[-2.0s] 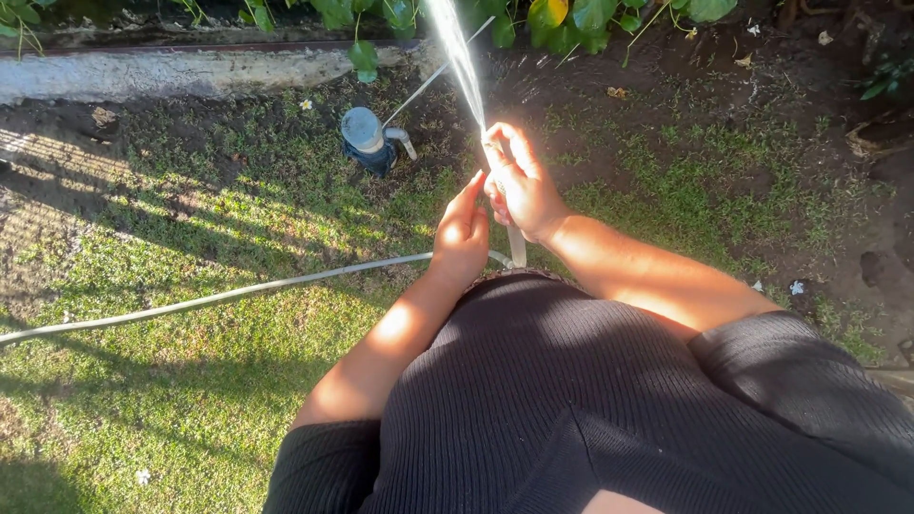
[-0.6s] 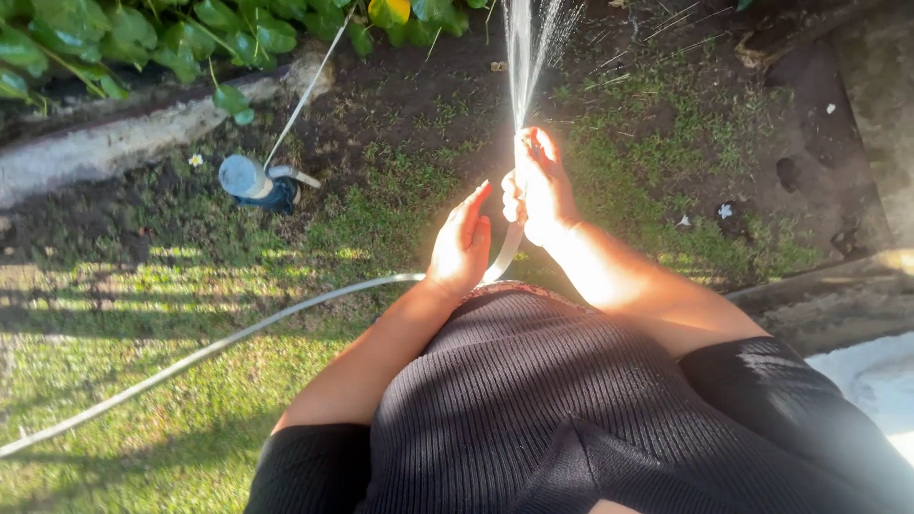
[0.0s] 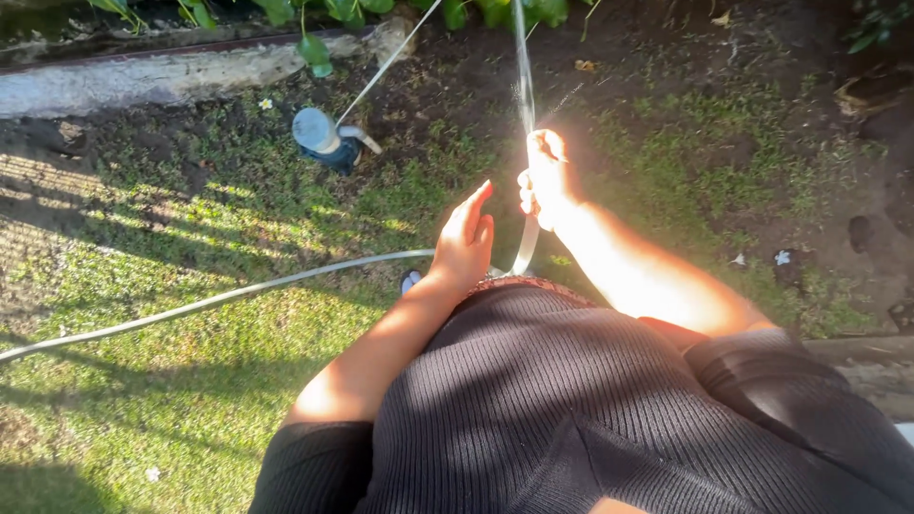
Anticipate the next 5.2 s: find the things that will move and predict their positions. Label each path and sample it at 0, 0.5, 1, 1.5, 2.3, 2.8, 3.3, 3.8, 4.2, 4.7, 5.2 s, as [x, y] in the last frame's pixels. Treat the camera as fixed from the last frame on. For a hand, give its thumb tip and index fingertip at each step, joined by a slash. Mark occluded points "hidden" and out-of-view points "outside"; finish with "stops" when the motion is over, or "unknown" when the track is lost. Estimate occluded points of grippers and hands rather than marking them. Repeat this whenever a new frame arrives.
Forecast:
pale translucent garden hose: [527, 246] [445, 245] [295, 224] [258, 257] [272, 266] [279, 266] [279, 262] [272, 267] [275, 264] [301, 258] [339, 227]
left hand: [487, 221]/[486, 185] [407, 214]/[405, 179] [302, 210]/[292, 173] [262, 225]/[251, 190] [263, 225]/[253, 189] [268, 222]/[260, 186] [272, 223]/[266, 187] [270, 224]/[265, 187] [265, 223]/[260, 185] [291, 219]/[286, 182] [325, 198]/[318, 162]
right hand: [533, 136]/[531, 136] [419, 139]/[424, 133] [243, 124]/[242, 108] [186, 161]/[189, 147] [203, 168]/[211, 158] [221, 162]/[233, 154] [228, 152]/[236, 143] [224, 161]/[231, 149] [227, 164]/[234, 153] [264, 160]/[272, 148] [305, 119]/[310, 111]

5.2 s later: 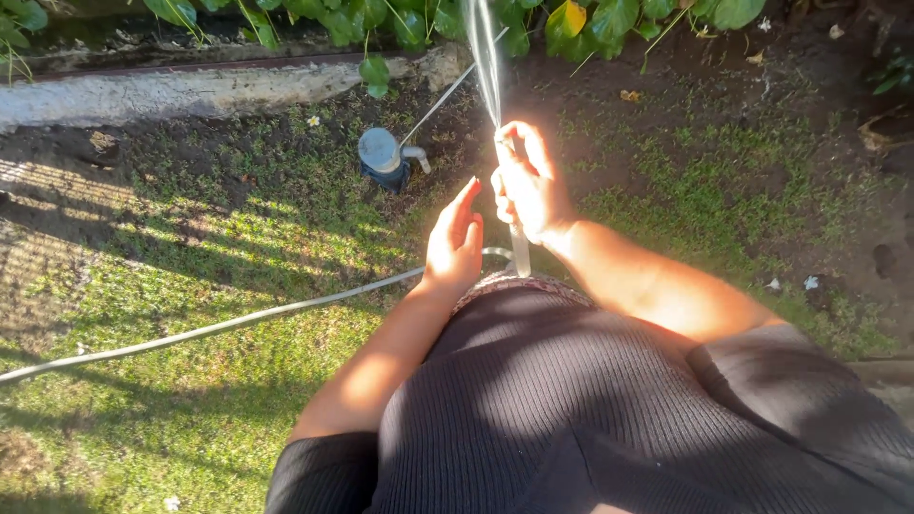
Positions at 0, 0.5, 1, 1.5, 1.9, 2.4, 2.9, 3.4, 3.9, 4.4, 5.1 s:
pale translucent garden hose: [521, 253] [538, 224] [425, 238] [322, 266] [285, 286] [260, 290] [253, 296] [274, 294] [311, 347] [301, 471] outside
left hand: [477, 222]/[473, 186] [492, 200]/[480, 163] [385, 212]/[370, 176] [275, 239]/[262, 207] [248, 250]/[235, 214] [228, 256]/[218, 218] [223, 265]/[211, 233] [254, 281]/[261, 266] [286, 350]/[289, 332] [304, 471]/[290, 459] outside
right hand: [502, 147]/[501, 139] [505, 124]/[502, 119] [371, 142]/[369, 137] [249, 179]/[251, 169] [206, 200]/[208, 191] [176, 206]/[182, 198] [168, 217]/[174, 205] [130, 255]/[133, 247] [207, 375]/[183, 373] [212, 513]/[203, 509] outside

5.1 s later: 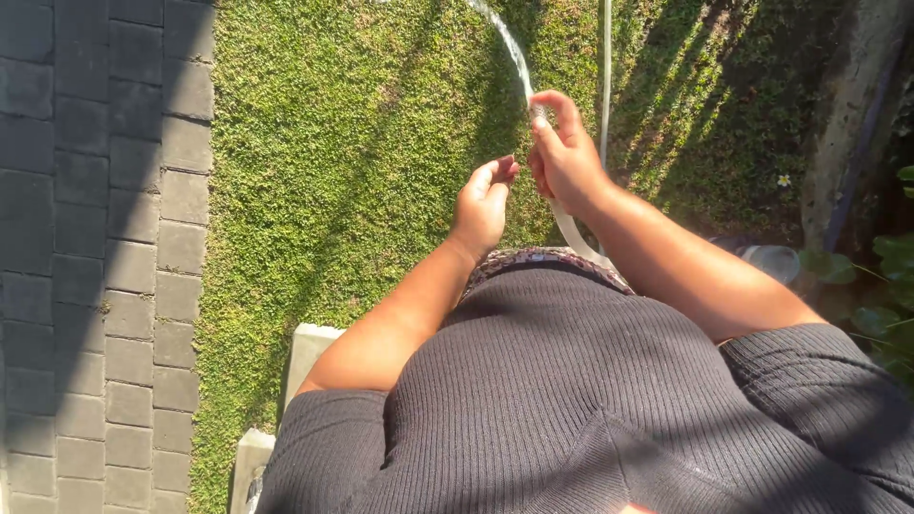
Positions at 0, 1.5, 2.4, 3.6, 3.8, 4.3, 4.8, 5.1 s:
pale translucent garden hose: [568, 228] [659, 189] [684, 201] [434, 228] [426, 213] [428, 120] [448, 18] outside
left hand: [504, 183]/[511, 160] [558, 151]/[556, 122] [573, 165]/[564, 134] [358, 184]/[356, 153] [351, 172]/[350, 141] [356, 73]/[350, 43] outside outside
right hand: [535, 122]/[533, 101] [601, 98]/[585, 89] [606, 124]/[588, 118] [369, 132]/[366, 119] [368, 108]/[365, 95] [364, 16]/[359, 4] outside outside

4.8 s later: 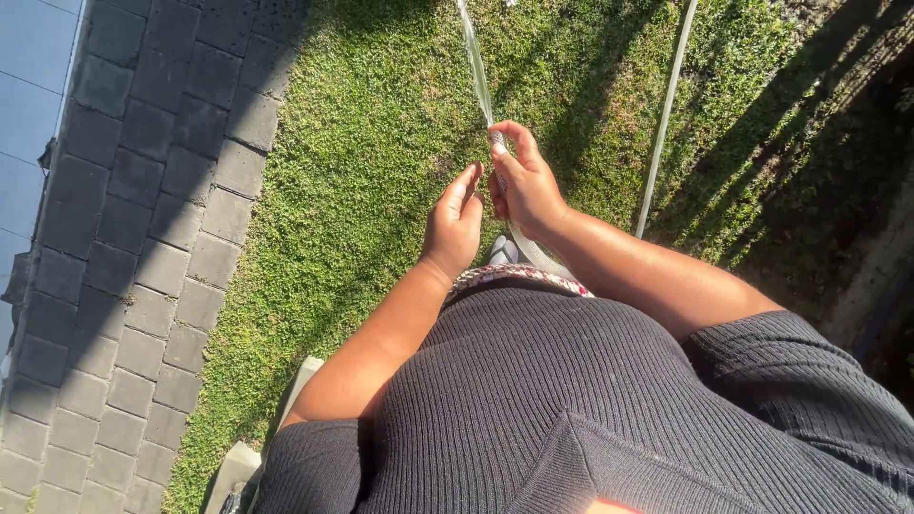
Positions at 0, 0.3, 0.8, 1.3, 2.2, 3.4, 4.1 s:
pale translucent garden hose: [526, 247] [521, 220] [400, 166] [303, 126] outside outside outside
left hand: [479, 195]/[478, 165] [471, 164]/[471, 133] [345, 97]/[350, 65] [258, 70]/[268, 41] outside outside outside
right hand: [494, 150]/[492, 132] [493, 117]/[490, 101] [368, 59]/[368, 49] [276, 12]/[283, 1] outside outside outside

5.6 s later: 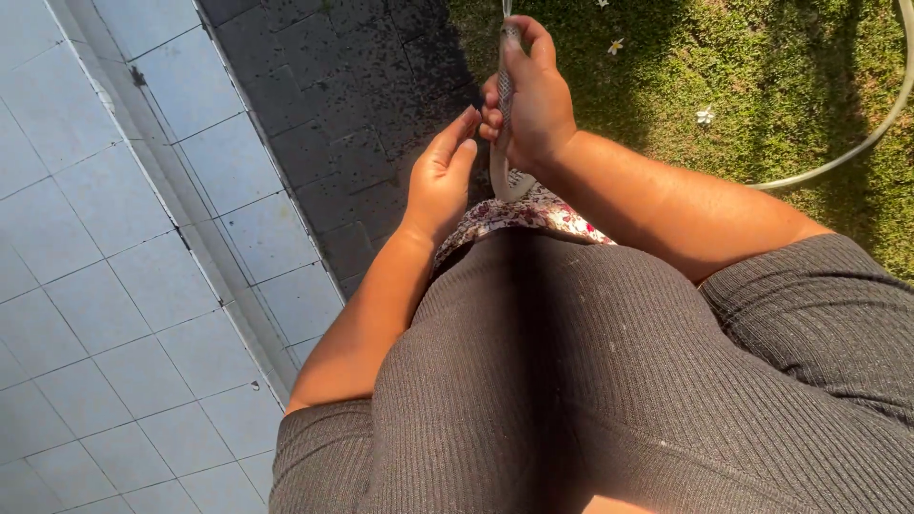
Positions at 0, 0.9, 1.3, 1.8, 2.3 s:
pale translucent garden hose: [500, 171] outside outside outside [429, 48]
left hand: [470, 142]/[473, 111] outside outside outside outside
right hand: [513, 41]/[506, 22] outside outside outside outside

